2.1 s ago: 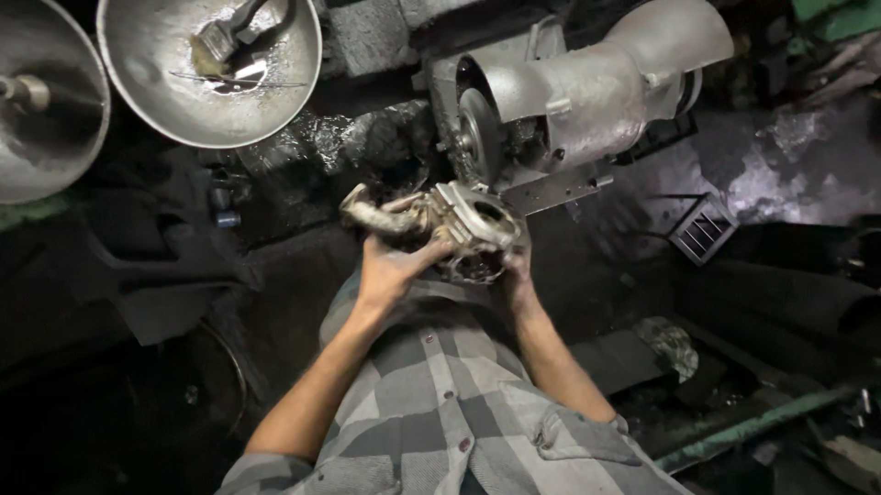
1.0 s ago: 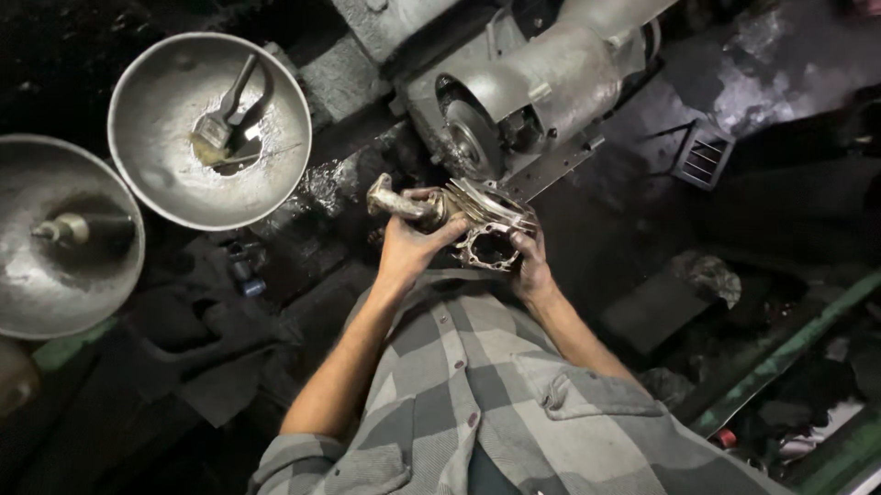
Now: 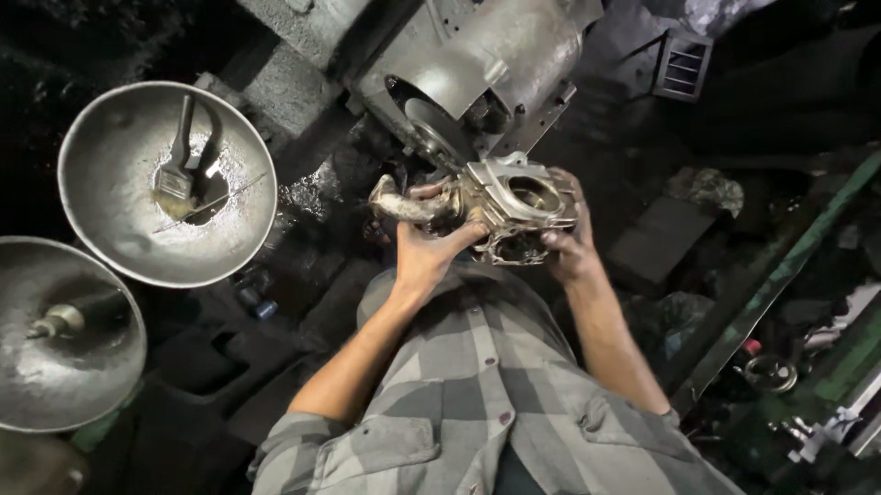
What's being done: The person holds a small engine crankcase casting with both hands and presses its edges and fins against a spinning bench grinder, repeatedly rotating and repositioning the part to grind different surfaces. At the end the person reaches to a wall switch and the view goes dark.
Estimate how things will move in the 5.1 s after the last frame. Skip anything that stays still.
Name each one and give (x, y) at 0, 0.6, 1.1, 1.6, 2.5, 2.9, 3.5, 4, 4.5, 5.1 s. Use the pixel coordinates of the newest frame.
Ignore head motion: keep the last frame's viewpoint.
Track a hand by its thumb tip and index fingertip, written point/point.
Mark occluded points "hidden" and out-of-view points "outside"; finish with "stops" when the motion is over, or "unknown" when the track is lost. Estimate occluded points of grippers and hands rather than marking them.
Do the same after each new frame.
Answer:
metal engine casting with pipe: (502, 210) (473, 215) (487, 215) (488, 201) (481, 226) (503, 221) (491, 194) (501, 198) (526, 205) (482, 200)
left hand: (480, 231)/(452, 194) (453, 226)/(432, 204) (468, 219)/(445, 198) (455, 201)/(447, 173) (449, 241)/(431, 196) (489, 243)/(453, 203) (472, 204)/(440, 181) (484, 216)/(445, 191) (511, 250)/(484, 203) (447, 192)/(444, 184)
right hand: (544, 242)/(549, 171) (513, 228)/(508, 181) (523, 230)/(527, 180) (498, 222)/(543, 173) (500, 268)/(533, 196) (546, 237)/(535, 178) (531, 189)/(521, 139) (542, 202)/(525, 145) (569, 226)/(561, 152) (507, 188)/(522, 156)

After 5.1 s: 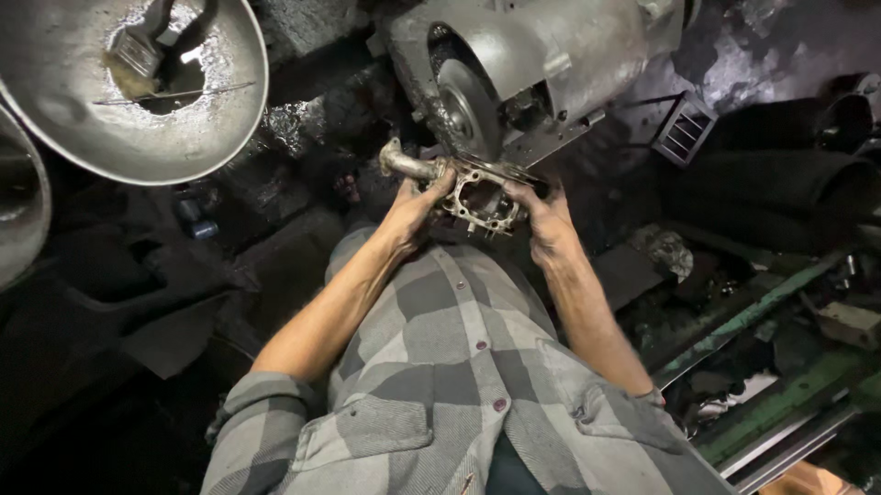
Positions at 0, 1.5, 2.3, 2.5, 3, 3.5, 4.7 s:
metal engine casting with pipe: (479, 194) (477, 209) (466, 201) (448, 190) (470, 247) (494, 222) (475, 207)
left hand: (447, 174)/(445, 164) (460, 215)/(446, 182) (424, 153)/(466, 167) (410, 143)/(452, 160) (420, 201)/(457, 178) (429, 214)/(421, 206) (473, 235)/(455, 188)
right hand: (509, 191)/(532, 164) (518, 186)/(494, 171) (527, 176)/(514, 174) (502, 161)/(489, 157) (538, 297)/(522, 247) (529, 260)/(518, 199) (503, 213)/(501, 191)

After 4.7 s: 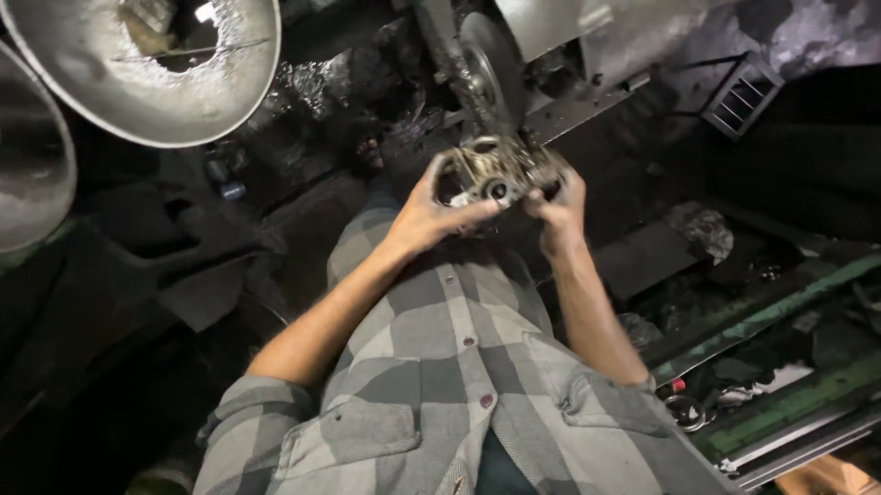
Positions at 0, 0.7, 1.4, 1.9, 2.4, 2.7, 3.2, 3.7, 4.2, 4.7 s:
metal engine casting with pipe: (496, 179) (483, 159) (499, 150) (502, 187) (510, 179) (501, 179) (505, 180) (513, 182) (503, 214) (510, 184)
left hand: (491, 209)/(475, 157) (479, 174)/(467, 137) (491, 178)/(473, 123) (492, 203)/(486, 159) (494, 176)/(490, 160) (483, 165)/(490, 155) (491, 169)/(486, 159) (493, 223)/(493, 156) (469, 242)/(477, 182) (492, 178)/(487, 149)
right hand: (525, 187)/(526, 162) (514, 161)/(515, 129) (526, 164)/(532, 120) (515, 178)/(538, 156) (519, 152)/(523, 145) (511, 146)/(516, 139) (518, 150)/(523, 143) (522, 193)/(540, 166) (524, 245)/(543, 187) (535, 171)/(538, 147)

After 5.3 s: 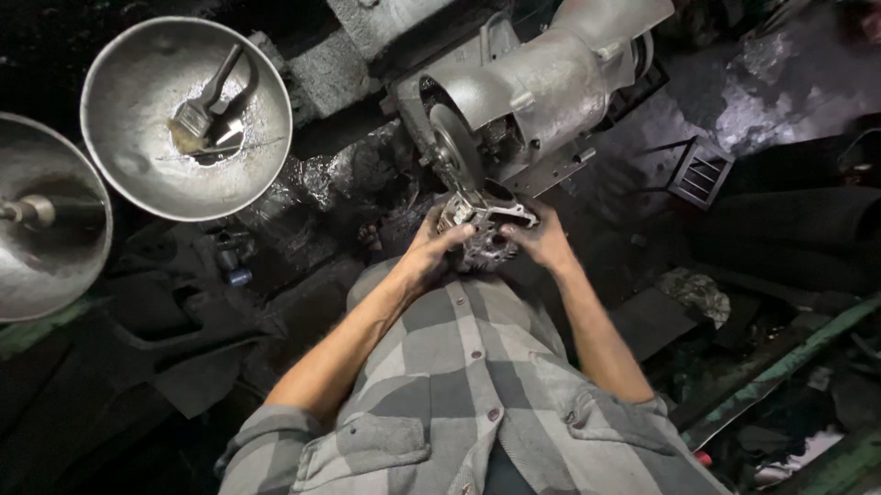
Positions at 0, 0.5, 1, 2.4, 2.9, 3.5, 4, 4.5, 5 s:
metal engine casting with pipe: (486, 231) (523, 258) (481, 230) (489, 245) (462, 229) (483, 237) (471, 230) (478, 232) (492, 235)
left hand: (466, 227)/(458, 201) (491, 322)/(486, 222) (495, 236)/(481, 217) (474, 304)/(456, 225) (445, 253)/(430, 212) (456, 212)/(468, 208) (444, 205)/(457, 202) (455, 230)/(448, 214) (471, 235)/(462, 216)
right hand: (501, 230)/(507, 197) (546, 295)/(555, 207) (507, 209)/(508, 188) (513, 277)/(517, 208) (483, 239)/(483, 205) (497, 224)/(518, 207) (483, 220)/(497, 212) (492, 224)/(500, 196) (507, 228)/(515, 209)

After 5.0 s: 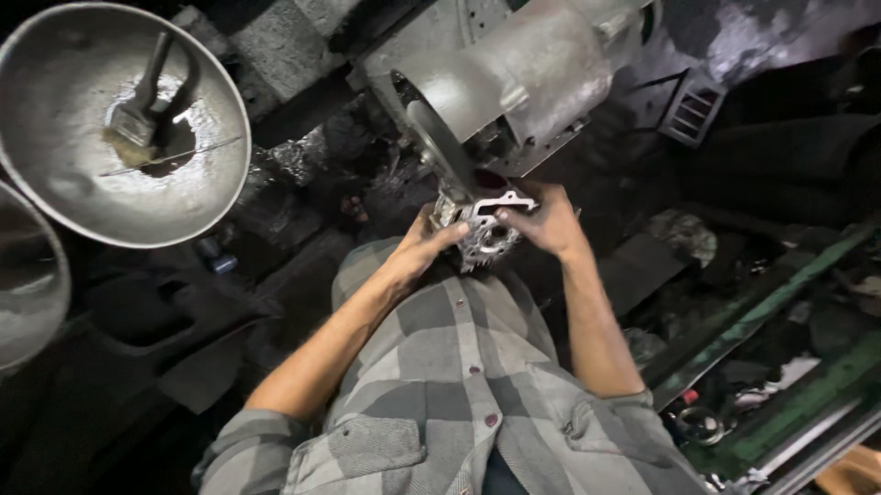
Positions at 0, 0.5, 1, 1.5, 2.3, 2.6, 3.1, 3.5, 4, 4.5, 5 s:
metal engine casting with pipe: (485, 223) (462, 217) (480, 216) (493, 209) (485, 238) (472, 231) (474, 231) (509, 268) (478, 230) (476, 220) (494, 226)
left hand: (462, 227)/(450, 201) (421, 203)/(451, 189) (440, 190)/(479, 187) (452, 180)/(496, 183) (476, 251)/(462, 208) (465, 221)/(445, 197) (472, 243)/(439, 203) (469, 327)/(471, 225) (461, 234)/(449, 198) (451, 203)/(456, 190) (481, 207)/(472, 186)
right hand: (500, 215)/(507, 191) (448, 225)/(498, 181) (464, 242)/(531, 192) (470, 242)/(553, 187) (509, 247)/(508, 215) (495, 220)/(495, 214) (500, 232)/(501, 210) (534, 305)/(572, 234) (498, 219)/(505, 195) (492, 203)/(509, 184) (516, 209)/(526, 197)

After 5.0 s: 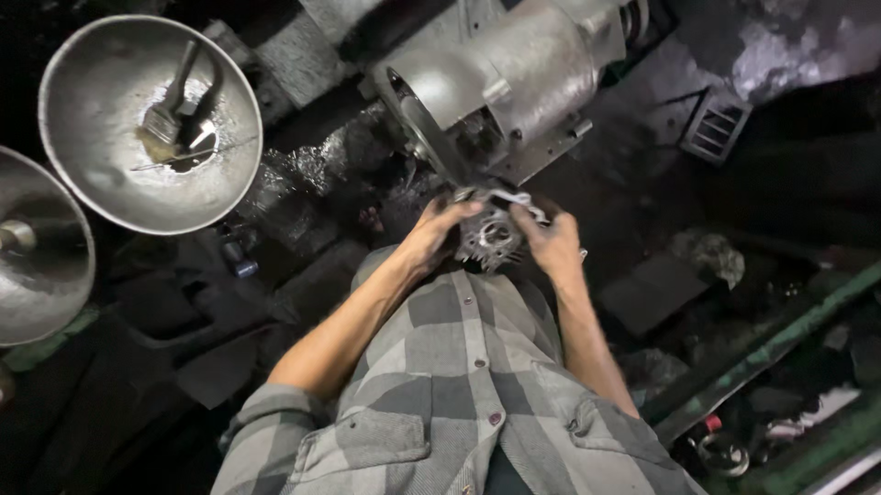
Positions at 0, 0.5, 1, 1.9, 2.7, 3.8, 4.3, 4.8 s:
metal engine casting with pipe: (493, 227) (600, 230) (615, 243) (508, 226) (501, 269) (488, 242) (497, 214) (495, 249)
left hand: (477, 205)/(472, 188) (555, 231)/(556, 193) (580, 250)/(558, 196) (485, 216)/(488, 208) (459, 274)/(461, 263) (459, 253)/(457, 239) (459, 205)/(462, 209) (469, 267)/(462, 238)
right hand: (515, 210)/(528, 200) (593, 288)/(672, 246) (681, 229)/(635, 211) (511, 235)/(551, 200) (555, 269)/(539, 242) (517, 255)/(522, 201) (524, 213)/(508, 193) (524, 256)/(534, 190)

